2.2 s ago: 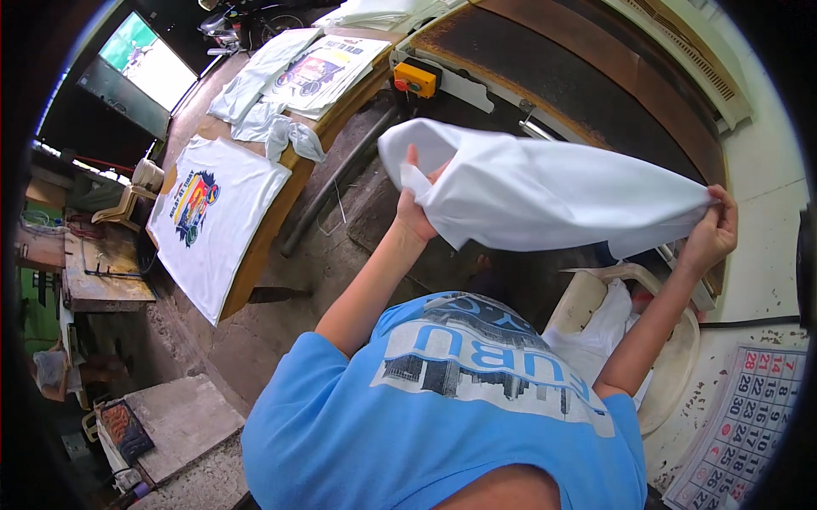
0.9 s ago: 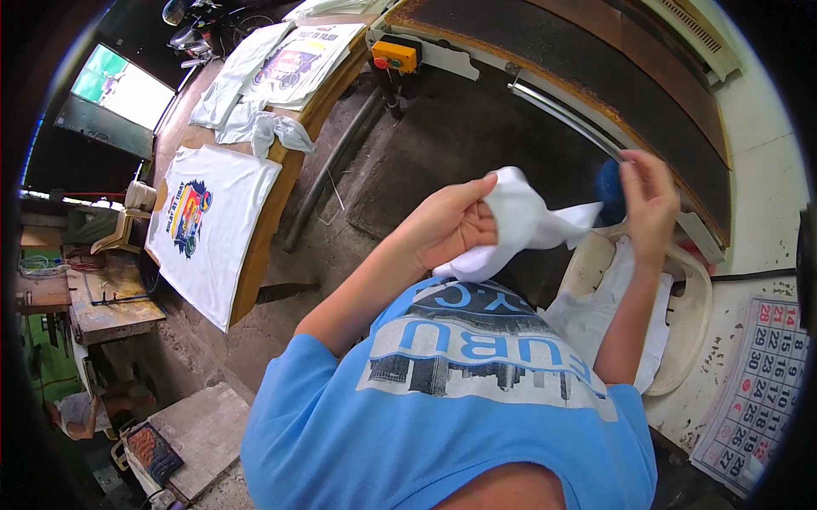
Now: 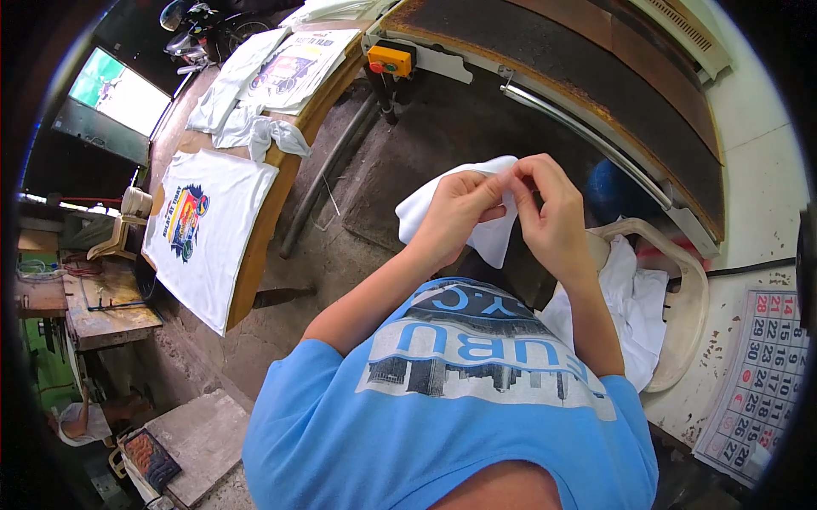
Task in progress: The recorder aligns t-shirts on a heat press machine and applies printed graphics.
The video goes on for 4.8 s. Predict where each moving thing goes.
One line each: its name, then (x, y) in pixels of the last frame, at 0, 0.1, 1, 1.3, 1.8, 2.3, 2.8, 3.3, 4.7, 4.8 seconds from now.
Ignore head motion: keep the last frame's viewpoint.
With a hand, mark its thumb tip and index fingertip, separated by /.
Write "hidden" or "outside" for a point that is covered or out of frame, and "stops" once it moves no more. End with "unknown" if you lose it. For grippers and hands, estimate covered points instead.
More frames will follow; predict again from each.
white t-shirt panel: (440, 204) (486, 218) (422, 121) (523, 28) outside (509, 27) (526, 47) (522, 43) outside outside
white t-shirt panel: (495, 229) (505, 210) (641, 275) (671, 161) (677, 154) stops
left hand: (499, 177)/(510, 188) (503, 174)/(510, 178) (373, 33)/(382, 27) outside unknown
right hand: (518, 183)/(521, 178) (541, 171)/(536, 170) (770, 227)/(767, 217) (707, 89)/(714, 84) (561, 12)/(552, 11) (636, 59)/(629, 61) (563, 68)/(567, 76) (583, 60)/(581, 64) outside outside

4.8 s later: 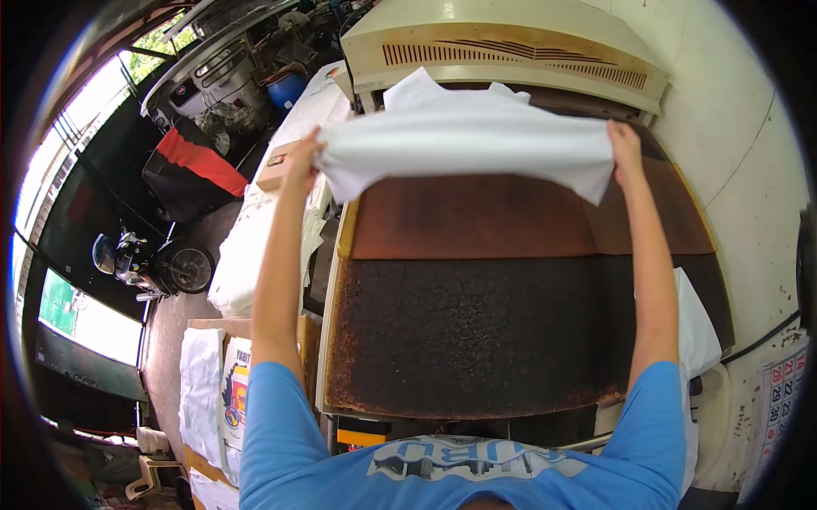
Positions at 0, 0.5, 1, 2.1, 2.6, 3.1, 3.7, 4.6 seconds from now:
white t-shirt panel: (466, 138) (471, 209) (473, 236) (492, 237) stops
white t-shirt panel: (694, 325) (694, 325) (694, 325) (683, 340) (670, 336) (704, 386) (695, 383) (680, 239)
left hand: (329, 142)/(325, 125) (367, 255)/(368, 242) (354, 307)/(356, 303) (543, 444)/(546, 437) (658, 400)/(650, 408) (704, 324)/(701, 321) (740, 310)/(719, 274) (636, 108)/(616, 82)
right hand: (614, 122)/(610, 127) (583, 233)/(586, 241) (609, 290)/(610, 292) (681, 395)/(684, 390) (671, 379)/(678, 378) (763, 361)/(759, 353) unknown

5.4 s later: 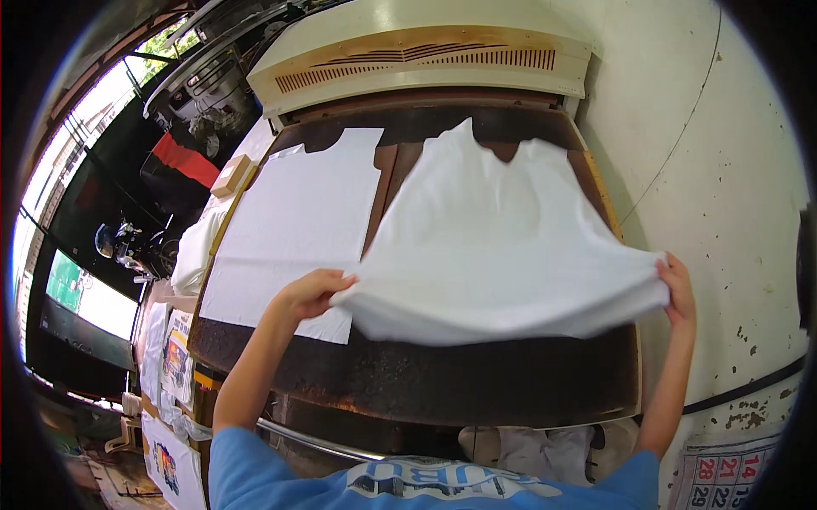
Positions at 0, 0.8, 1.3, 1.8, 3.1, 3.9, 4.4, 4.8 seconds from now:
white t-shirt panel: (492, 249) (484, 118) (487, 233) (483, 243) (484, 234) stops
printed graphic transfer sheet: hidden hidden hidden hidden (174, 358) (174, 358) (179, 355) (154, 341)
left hand: (350, 269)/(357, 276) (320, 113)/(332, 106) (381, 268)/(378, 267) (366, 308)/(369, 302) (209, 454)/(209, 451) (180, 396)/(178, 394) (194, 394)/(193, 390) (145, 340)/(148, 335)
right hand: (654, 258)/(647, 251) (668, 131)/(662, 127) (605, 262)/(608, 264) (607, 313)/(614, 316) (293, 396)/(286, 388) (248, 317)/(245, 310) (228, 324)/(225, 318) (196, 349)/(200, 351)

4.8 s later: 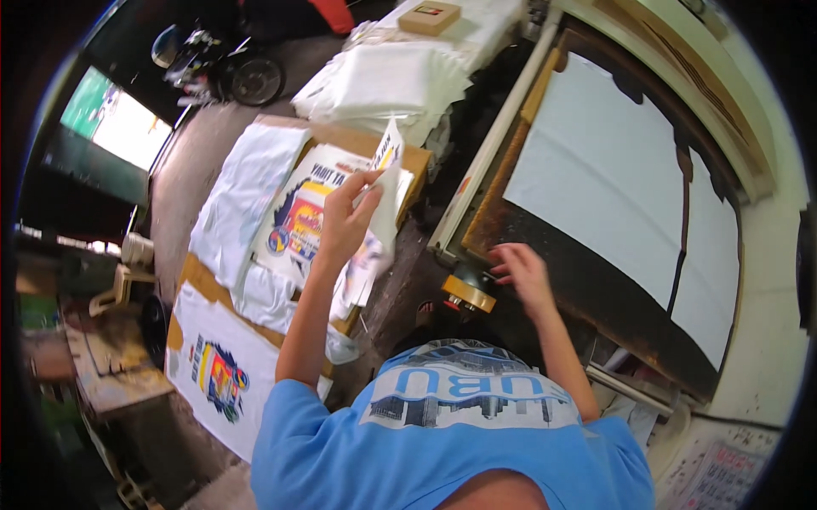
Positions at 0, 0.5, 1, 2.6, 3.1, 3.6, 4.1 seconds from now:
printed graphic transfer sheet: (380, 198) (563, 125) (618, 147) (624, 142) stops
printed graphic transfer sheet: (304, 219) (304, 219) (304, 219) (304, 219) (304, 219) (326, 209) (333, 202)
left hand: (376, 193)/(379, 184) (579, 62)/(589, 60) (562, 147)/(558, 151) (571, 150)/(571, 142) (403, 198)/(401, 185) (342, 293)/(331, 282) (326, 271)/(326, 270)
right hand: (509, 250)/(499, 251) (614, 194)/(596, 177) (650, 202)/(657, 203) (656, 213)/(653, 207) (670, 263)/(672, 250) (635, 292)/(634, 283) (628, 334)/(626, 326)

